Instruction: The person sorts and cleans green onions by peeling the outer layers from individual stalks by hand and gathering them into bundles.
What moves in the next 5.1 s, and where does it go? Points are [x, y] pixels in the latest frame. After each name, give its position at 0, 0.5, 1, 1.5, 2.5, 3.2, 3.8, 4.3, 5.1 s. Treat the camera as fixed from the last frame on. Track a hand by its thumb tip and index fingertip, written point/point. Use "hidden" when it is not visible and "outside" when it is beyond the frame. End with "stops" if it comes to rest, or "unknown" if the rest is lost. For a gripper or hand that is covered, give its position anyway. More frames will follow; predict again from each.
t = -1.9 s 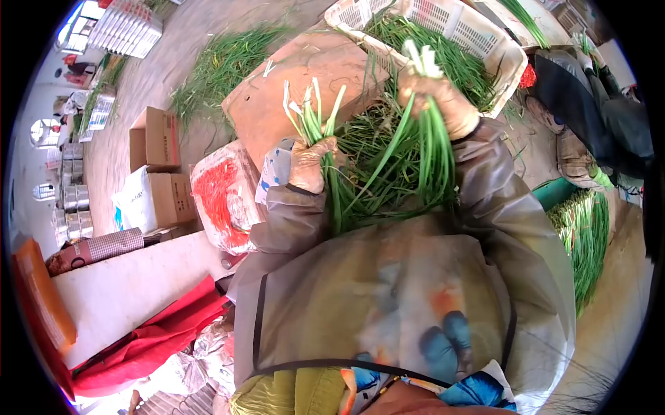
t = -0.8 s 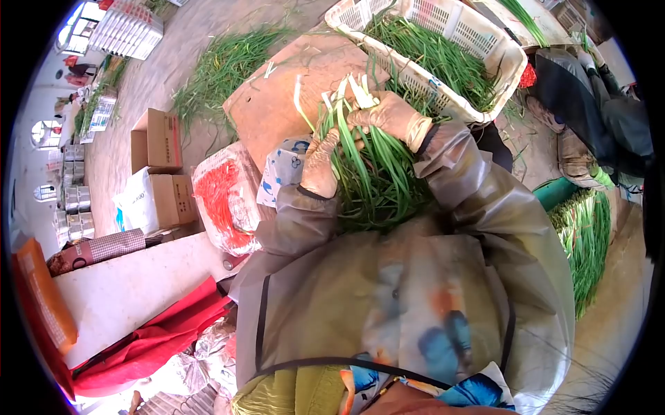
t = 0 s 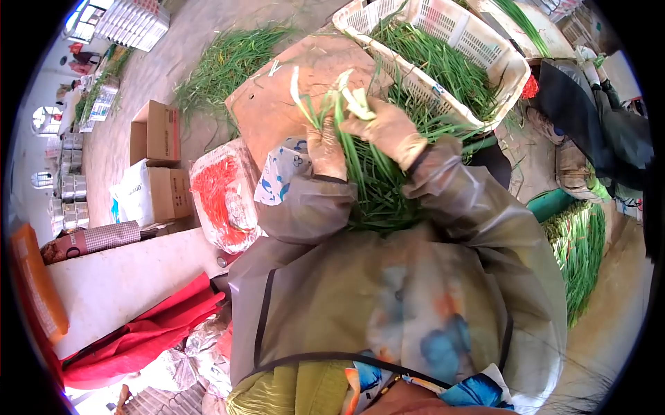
small bunch of green onions: [364, 140] [388, 150] [379, 138] [434, 118] [420, 107] [368, 127] [373, 157] [358, 160] [190, 89]
left hand: [329, 114]/[326, 105] [310, 122]/[319, 124] [332, 117]/[337, 115] [294, 101]/[311, 90] [360, 109]/[363, 100] [368, 91]/[372, 64] [378, 120]/[399, 114] [348, 118]/[368, 110] [106, 100]/[116, 62]
right hand: [347, 126]/[354, 109] [373, 140]/[377, 133] [359, 121]/[364, 112] [425, 64]/[425, 68] [402, 64]/[418, 49] [332, 71]/[329, 63] [352, 35]/[339, 34] [444, 97]/[441, 81] [190, 112]/[176, 43]

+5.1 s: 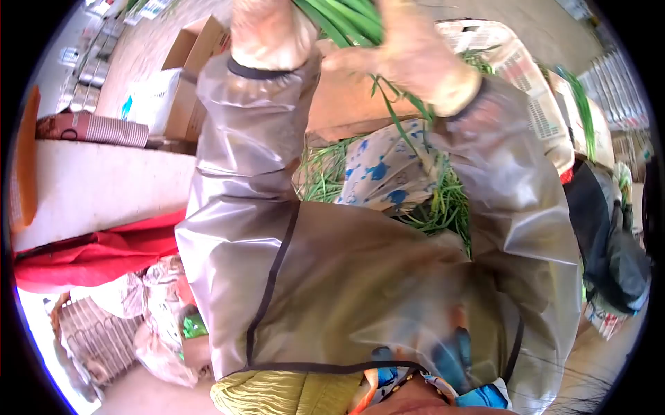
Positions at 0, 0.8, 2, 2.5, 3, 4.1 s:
small bunch of green onions: [341, 19] [360, 127] [367, 111] [360, 88] [357, 81] [357, 81]
left hand: outside [275, 126]/[272, 124] [343, 58]/[344, 52] [390, 63]/[389, 54] [484, 131]/[491, 125] [524, 123]/[524, 101]
right hand: [338, 41]/outside [331, 111]/[330, 111] [358, 83]/[358, 86] [451, 69]/[451, 66] [486, 112]/[500, 115] [521, 98]/[527, 92]

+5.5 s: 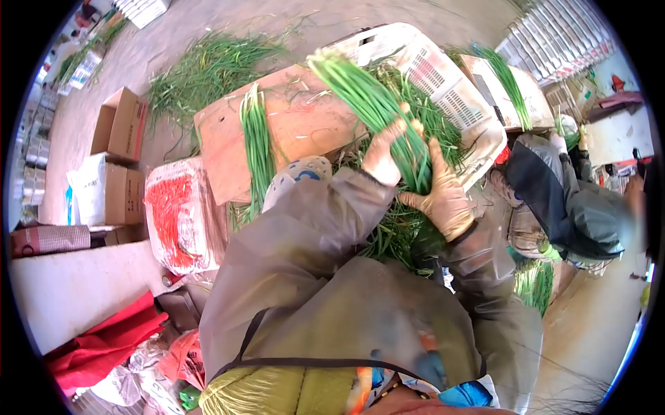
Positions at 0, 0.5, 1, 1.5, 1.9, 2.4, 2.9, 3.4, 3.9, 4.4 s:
large bunch of green onions: [379, 112] [345, 92] [359, 128] [392, 200] [329, 245] [314, 231] [315, 232] [303, 228] [312, 227] [314, 232]
left hand: [402, 125]/[410, 115] [321, 104]/[367, 87] [367, 125]/[376, 113] [363, 247]/[377, 213] [312, 298]/[322, 268] [307, 278]/[325, 254] [313, 288]/[322, 253] [312, 284]/[317, 251] [313, 283]/[314, 254] [317, 283]/[325, 256]
right hand: [414, 189]/[442, 134] [375, 54]/[366, 49] [414, 202]/[409, 177] [488, 148]/[455, 119] [454, 160]/[442, 161] [372, 213]/[364, 213] [419, 185]/[419, 178] [423, 162]/[415, 158] [387, 194]/[390, 180] [392, 185]/[390, 176]

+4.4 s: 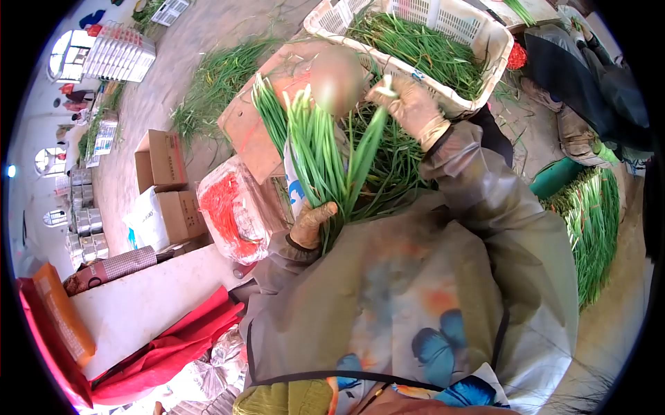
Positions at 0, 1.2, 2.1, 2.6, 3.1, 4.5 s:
large bunch of green onions: [320, 161] [334, 163] [325, 163] [299, 160] [319, 161] [302, 158]
left hand: [337, 209]/[343, 184] [336, 186]/[345, 162] [327, 182]/[331, 164] [309, 183]/[315, 162] [320, 180]/[323, 161] [323, 181]/[321, 162]
right hand: [378, 95]/[376, 89] [336, 135]/[334, 124] [352, 125]/[353, 115] [417, 69]/[418, 71] [338, 126]/[342, 123] [386, 82]/[387, 76]

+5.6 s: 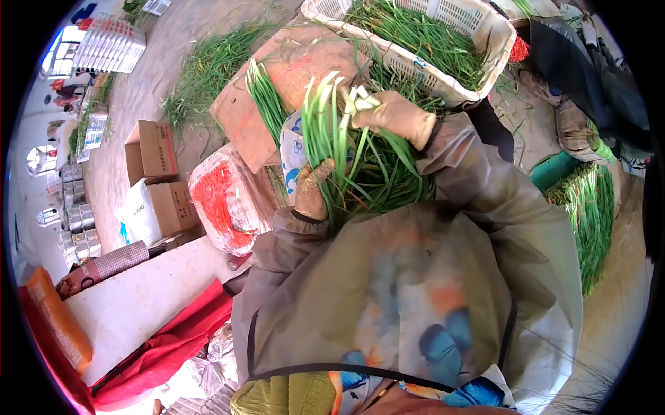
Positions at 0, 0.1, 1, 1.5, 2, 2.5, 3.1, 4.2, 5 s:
large bunch of green onions: [338, 145] [346, 151] [331, 150] [329, 128] [323, 130] [369, 145] [359, 117] [439, 110] [388, 122]
left hand: [328, 161]/[333, 153] [318, 162]/[325, 156] [311, 146]/[318, 141] [334, 137]/[329, 125] [322, 118]/[325, 103] [294, 100]/[303, 103] [333, 114]/[341, 97] [311, 115]/[316, 115] [360, 137]/[359, 115]
right hand: [356, 119]/[359, 117] [368, 104]/[367, 108] [354, 132]/[357, 129] [340, 111]/[345, 112] [336, 120]/[338, 120] [374, 102]/[376, 103] [344, 81]/[341, 78] [411, 60]/[406, 44] [363, 56]/[359, 57]

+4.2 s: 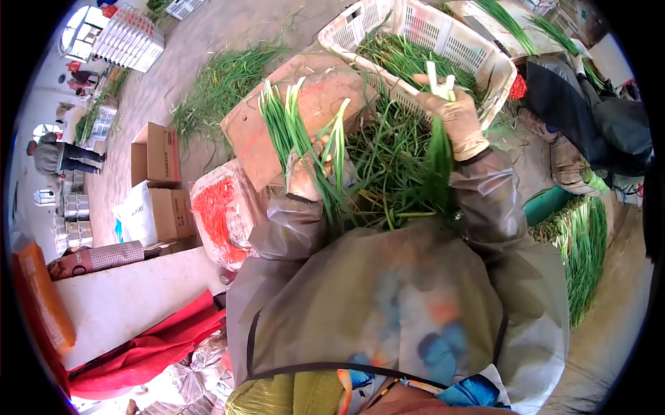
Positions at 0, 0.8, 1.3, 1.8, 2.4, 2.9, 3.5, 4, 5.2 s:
large bunch of green onions: [439, 145] [392, 154] [404, 149] [445, 117] [452, 89] [387, 175] [322, 106] [287, 125] [278, 116]
left hand: [323, 142]/[327, 142] [366, 166]/[367, 146] [375, 167]/[375, 144] [367, 165]/[355, 134] [334, 139]/[322, 95] [402, 152]/[418, 140] [381, 125]/[384, 114] [295, 114]/[286, 91] [259, 106]/[244, 106]
right hand: [417, 99]/[414, 84] [376, 92]/[372, 93] [396, 100]/[386, 93] [473, 49]/[463, 38] [444, 38]/[430, 39] [369, 55]/[364, 40] [400, 59]/[392, 56] [316, 151]/[306, 111] [422, 74]/[423, 73]

